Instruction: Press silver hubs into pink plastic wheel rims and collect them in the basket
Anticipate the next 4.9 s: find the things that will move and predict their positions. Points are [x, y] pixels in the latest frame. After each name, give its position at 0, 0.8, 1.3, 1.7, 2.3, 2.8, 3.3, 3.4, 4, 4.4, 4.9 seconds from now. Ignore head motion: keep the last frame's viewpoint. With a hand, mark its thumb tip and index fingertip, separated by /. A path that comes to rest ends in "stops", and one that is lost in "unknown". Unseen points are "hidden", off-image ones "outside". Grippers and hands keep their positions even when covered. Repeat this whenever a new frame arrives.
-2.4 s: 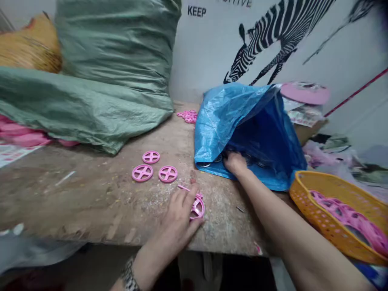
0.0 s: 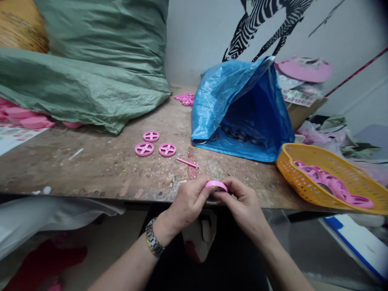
pink plastic wheel rim: [167, 150] [167, 150] [167, 150] [172, 153] [188, 156] [191, 157] [196, 163] [197, 162] [207, 157] [211, 157] [218, 164]
pink plastic wheel rim: [144, 149] [144, 149] [144, 149] [152, 152] [162, 157] [163, 158] stops
silver metal hub: hidden hidden hidden hidden hidden hidden hidden hidden [228, 146] [228, 151] [232, 161]
left hand: [214, 186]/[217, 192] [217, 194]/[221, 176] [181, 159]/[176, 147] [176, 157]/[167, 152] [192, 160]/[187, 150] [194, 161]/[190, 159] [199, 167]/[196, 160] [203, 169]/[198, 160] [210, 164]/[202, 155] [214, 161]/[212, 150] [218, 155]/[223, 156]
right hand: [215, 190]/[217, 194] [221, 187]/[221, 186] unknown

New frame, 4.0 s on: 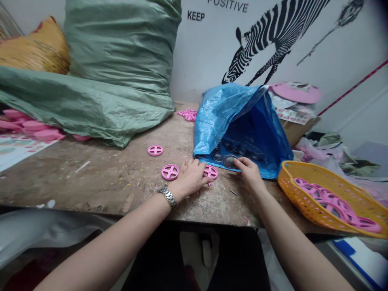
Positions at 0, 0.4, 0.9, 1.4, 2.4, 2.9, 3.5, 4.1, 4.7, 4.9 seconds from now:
pink plastic wheel rim: [210, 173] [214, 173] [223, 181] [229, 196] [232, 202] [275, 196] hidden hidden hidden hidden
pink plastic wheel rim: [170, 172] [170, 172] [170, 172] [170, 172] [170, 172] [170, 172] [179, 173] [198, 182] [201, 182] [203, 183]
silver metal hub: [230, 162] [230, 167] [235, 179] [229, 197] [230, 204] [273, 199] hidden hidden hidden hidden
silver metal hub: hidden hidden hidden hidden hidden hidden hidden [217, 156] [227, 161] [230, 177]
left hand: [213, 179]/[205, 171] [217, 176]/[215, 165] [222, 172]/[226, 173] [222, 185]/[229, 189] [230, 210]/[232, 199] [230, 203]/[229, 182] [185, 177]/[180, 164] [206, 189]/[196, 166] [198, 176]/[200, 173] [196, 174]/[205, 179]
right hand: [232, 158]/[233, 164] [232, 165]/[233, 170] [242, 176]/[239, 179] [233, 189]/[231, 187] [233, 203]/[233, 198] [270, 197]/[269, 194] [281, 183]/[277, 180] [218, 160]/[216, 154] [229, 158]/[229, 161] [234, 174]/[236, 177]

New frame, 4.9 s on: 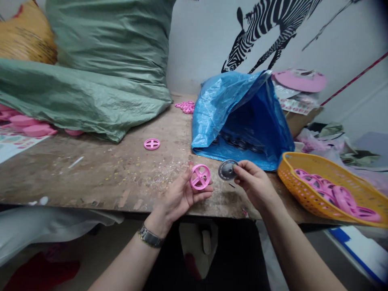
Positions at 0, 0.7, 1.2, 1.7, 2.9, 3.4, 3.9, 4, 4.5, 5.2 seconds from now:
pink plastic wheel rim: [201, 177] [219, 200] [219, 199] [223, 196] [226, 200] hidden hidden hidden hidden hidden
pink plastic wheel rim: [152, 144] [152, 144] [152, 144] [152, 144] [152, 144] [152, 144] [154, 143] [155, 144] [187, 175] [186, 176]
silver metal hub: [228, 170] [222, 195] [218, 193] [222, 198] [225, 203] hidden hidden hidden hidden hidden
left hand: [193, 167]/[202, 172] [221, 207]/[226, 176] [221, 196]/[220, 190] [223, 197]/[224, 192] [222, 205]/[228, 194] [208, 176]/[209, 161] [164, 147]/[156, 143] [164, 147]/[157, 142] [191, 180]/[187, 161] [192, 181]/[186, 159]
right hand: [232, 166]/[234, 170] [225, 189]/[228, 194] [223, 191]/[227, 187] [225, 194]/[223, 191] [224, 197]/[223, 198] unknown

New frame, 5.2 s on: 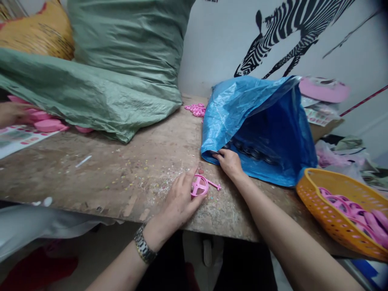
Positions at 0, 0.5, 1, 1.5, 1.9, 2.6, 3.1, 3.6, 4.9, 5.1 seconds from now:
pink plastic wheel rim: [199, 187] [208, 195] [233, 217] [239, 223] [245, 235] [257, 255] outside hidden hidden hidden
silver metal hub: hidden [234, 174] [226, 211] [231, 215] [234, 225] [241, 237] outside hidden hidden hidden
left hand: [203, 192]/[198, 167] [210, 200]/[206, 168] [225, 216]/[239, 189] [231, 211]/[232, 204] [235, 221]/[237, 223] [238, 246]/[244, 223] [230, 210]/[229, 190] [207, 195]/[210, 187] [208, 197]/[215, 193] [207, 198]/[214, 193]
right hand: [214, 154]/[215, 158] [236, 174]/[232, 175] [228, 206]/[219, 195] [234, 216]/[229, 204] [240, 224]/[234, 221] [243, 238]/[240, 233] [384, 211]/[372, 202] [306, 236]/[294, 221] [254, 220]/[250, 209] [254, 220]/[249, 208]

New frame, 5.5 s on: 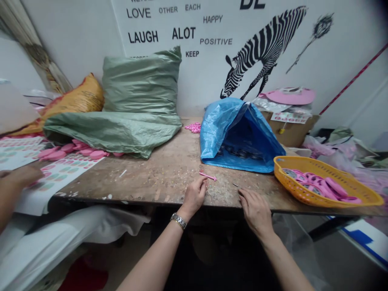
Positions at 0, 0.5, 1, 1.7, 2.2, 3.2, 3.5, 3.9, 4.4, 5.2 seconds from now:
blue woven plastic sack: [239, 136] [239, 136] [239, 136] [228, 124] [232, 122] stops
pink plastic wheel rim: hidden hidden hidden hidden hidden hidden [199, 141] [197, 157] stops
pink plastic wheel rim: hidden hidden hidden hidden hidden hidden hidden [195, 137] [186, 149] [186, 149]
pink plastic wheel rim: hidden hidden hidden hidden hidden hidden hidden [193, 113] [188, 122] [188, 122]
pink plastic wheel rim: hidden hidden hidden hidden [193, 125] [193, 125] [193, 125] [193, 125] [192, 124] [201, 136]
left hand: [205, 183]/[210, 180] [206, 186]/[211, 181] [189, 153]/[194, 152] [205, 140]/[202, 136] [205, 140]/[206, 137] [204, 126]/[206, 126] [205, 129]/[205, 131] [201, 126]/[201, 128] [202, 125]/[200, 124] [200, 129]/[200, 131]
right hand: [241, 197]/[239, 191] [221, 168]/[220, 162] [197, 140]/[202, 133] [209, 133]/[212, 133] [211, 130]/[214, 133] [213, 128]/[218, 131] stops

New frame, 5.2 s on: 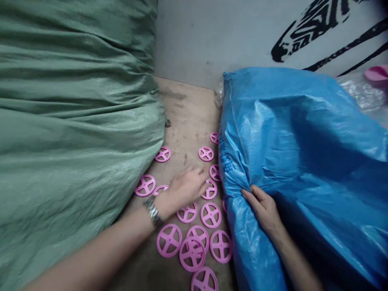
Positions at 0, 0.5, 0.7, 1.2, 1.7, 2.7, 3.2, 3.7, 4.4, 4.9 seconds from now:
blue woven plastic sack: [303, 176] [301, 175] [303, 178] [310, 183] [324, 191] [363, 214] [368, 225] [328, 209] [325, 224] [325, 224]
pink plastic wheel rim: [169, 240] [169, 240] [169, 240] [169, 240] [169, 240] [169, 240] [169, 240] [169, 240] [169, 240] outside
pink plastic wheel rim: [221, 247] [221, 247] [221, 247] [221, 247] [221, 247] [221, 247] [221, 247] outside outside outside
pink plastic wheel rim: [187, 211] [187, 211] [187, 211] [187, 211] [187, 211] [187, 211] [187, 211] [187, 211] [187, 211] [159, 277]
pink plastic wheel rim: [209, 189] [208, 189] [208, 189] [208, 189] [208, 189] [208, 189] [208, 189] [208, 189] [189, 222] hidden
pink plastic wheel rim: [206, 154] [203, 175] [201, 185] [198, 207] [192, 200] stops
pink plastic wheel rim: [215, 138] [215, 142] [213, 158] [215, 193] [233, 211] [214, 218] [214, 218] [214, 218] [213, 217] [207, 222]
pink plastic wheel rim: [162, 154] [162, 154] [162, 154] [162, 154] [162, 154] [162, 154] [162, 154] [162, 154] [160, 178] [161, 222]
pink plastic wheel rim: [145, 185] [145, 185] [145, 185] [145, 185] [145, 185] [145, 185] [145, 185] [145, 185] [138, 199] [116, 278]
pink plastic wheel rim: [162, 192] [162, 192] [162, 192] [162, 192] [162, 192] [162, 192] [162, 192] [162, 192] [169, 193] [174, 239]
pink plastic wheel rim: hidden hidden hidden hidden [148, 249] [148, 249] [148, 249] [148, 249] [141, 243] hidden
left hand: [211, 183]/[209, 181] [217, 155]/[220, 151] [215, 171]/[217, 164] [220, 196]/[218, 183] [245, 197]/[235, 183] [267, 217]/[266, 200] unknown

